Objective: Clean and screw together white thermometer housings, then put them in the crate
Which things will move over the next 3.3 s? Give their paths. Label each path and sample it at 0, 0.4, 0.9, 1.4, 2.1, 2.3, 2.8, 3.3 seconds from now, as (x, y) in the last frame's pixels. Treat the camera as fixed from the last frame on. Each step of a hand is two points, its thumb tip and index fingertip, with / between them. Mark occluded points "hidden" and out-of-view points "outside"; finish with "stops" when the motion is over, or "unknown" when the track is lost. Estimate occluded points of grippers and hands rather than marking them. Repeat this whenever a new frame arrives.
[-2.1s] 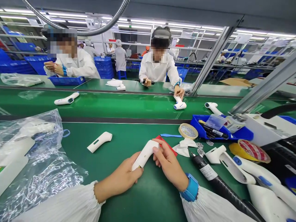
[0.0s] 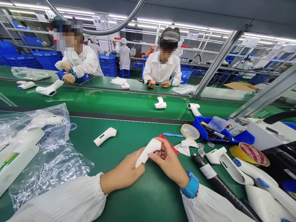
long white thermometer housing: (148, 151) (147, 151) (146, 150) (146, 150) (149, 133) (150, 131) (163, 135) (161, 137)
left hand: (143, 164)/(156, 148) (143, 163)/(155, 148) (144, 161)/(153, 148) (143, 161)/(153, 149) (137, 145)/(132, 129) (134, 144)/(135, 136) (139, 142)/(139, 141) (138, 143)/(137, 138)
right hand: (150, 153)/(154, 140) (151, 152)/(158, 135) (150, 153)/(148, 149) (150, 153)/(148, 153) (153, 133)/(155, 130) (155, 131)/(157, 129) (171, 135)/(170, 135) (169, 136)/(167, 136)

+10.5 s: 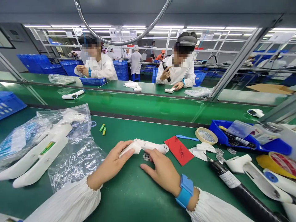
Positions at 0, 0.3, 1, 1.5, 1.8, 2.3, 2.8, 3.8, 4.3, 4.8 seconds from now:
short white slotted housing cover: (131, 148) (133, 152) (135, 156) (137, 162) (141, 163) (141, 163) (142, 161) (141, 168) stops
small clear round disc: (147, 157) (151, 166) (146, 164) (144, 162) (146, 163) (146, 163) (146, 159) hidden hidden hidden
left hand: (133, 148)/(136, 141) (135, 153)/(138, 144) (137, 157)/(140, 147) (141, 167)/(143, 155) (143, 169)/(147, 155) (144, 169)/(148, 157) (142, 170)/(145, 161) (145, 167)/(137, 164) (146, 165)/(138, 162) (146, 165)/(138, 164)
right hand: (144, 164)/(144, 152) (145, 171)/(151, 161) (147, 170)/(146, 160) (145, 168)/(147, 162) (144, 169)/(147, 162) (146, 168)/(147, 161) (147, 143)/(141, 140) (140, 145)/(134, 147) (139, 144)/(135, 148) (140, 145)/(136, 150)

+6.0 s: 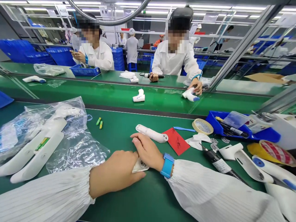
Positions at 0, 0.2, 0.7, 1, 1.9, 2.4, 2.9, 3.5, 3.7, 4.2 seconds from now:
short white slotted housing cover: (140, 166) (136, 165) (139, 167) (139, 165) (138, 160) (136, 139) (134, 140) (133, 140) (128, 135) (125, 133)
small clear round disc: hidden hidden hidden hidden (143, 156) hidden hidden (144, 138) (143, 140) (138, 151)
left hand: (143, 170)/(136, 166) (141, 173)/(135, 171) (139, 167)/(132, 174) (140, 170)/(129, 173) (139, 169)/(130, 170) (137, 140)/(136, 145) (138, 144)/(137, 141) (137, 144)/(136, 139) (132, 137)/(132, 137) (129, 135)/(129, 136)
right hand: (136, 138)/(131, 138) (135, 141)/(129, 141) (134, 144)/(130, 147) (134, 144)/(130, 148) (145, 134)/(139, 140) (143, 142)/(141, 132) (143, 142)/(141, 132) (143, 141)/(141, 137) (143, 142)/(143, 138) (140, 154)/(136, 149)

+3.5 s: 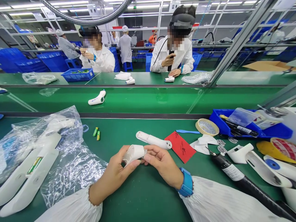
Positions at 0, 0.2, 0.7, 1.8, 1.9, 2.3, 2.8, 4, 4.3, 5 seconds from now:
short white slotted housing cover: (133, 154) (127, 148) (124, 147) (133, 167) (133, 166) (134, 166) (135, 165) (134, 169) (138, 168) (128, 172)
small clear round disc: (145, 152) (145, 154) (140, 165) (139, 165) (139, 165) (140, 165) (140, 165) hidden hidden hidden
left hand: (138, 158)/(136, 151) (132, 151)/(133, 149) (129, 149)/(129, 149) (135, 174)/(136, 165) (135, 173)/(136, 164) (136, 172)/(137, 166) (136, 172)/(138, 164) (131, 174)/(125, 175) (132, 173)/(128, 172) (132, 183)/(132, 181)
right hand: (144, 156)/(142, 150) (145, 157)/(144, 150) (143, 169)/(138, 162) (139, 174)/(135, 160) (139, 173)/(136, 160) (140, 173)/(137, 161) (145, 174)/(138, 157) (133, 147)/(127, 148) (133, 146)/(127, 149) (145, 148)/(136, 146)

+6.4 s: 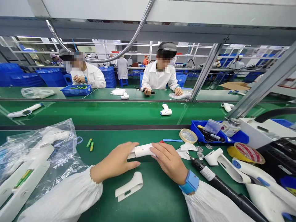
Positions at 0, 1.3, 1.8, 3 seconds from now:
long white thermometer housing: (144, 150) (139, 142) stops
red paper envelope: (162, 142) (162, 142) (162, 150) (208, 131)
black electric screwdriver: (219, 186) (219, 186) (219, 186) (263, 180)
left hand: (139, 162)/(140, 147) (142, 136)/(148, 138) (143, 137)/(147, 137) (140, 135)/(149, 138)
right hand: (156, 154)/(150, 149) (244, 205)/(207, 186) (159, 162)/(165, 143) (237, 169)/(247, 149)

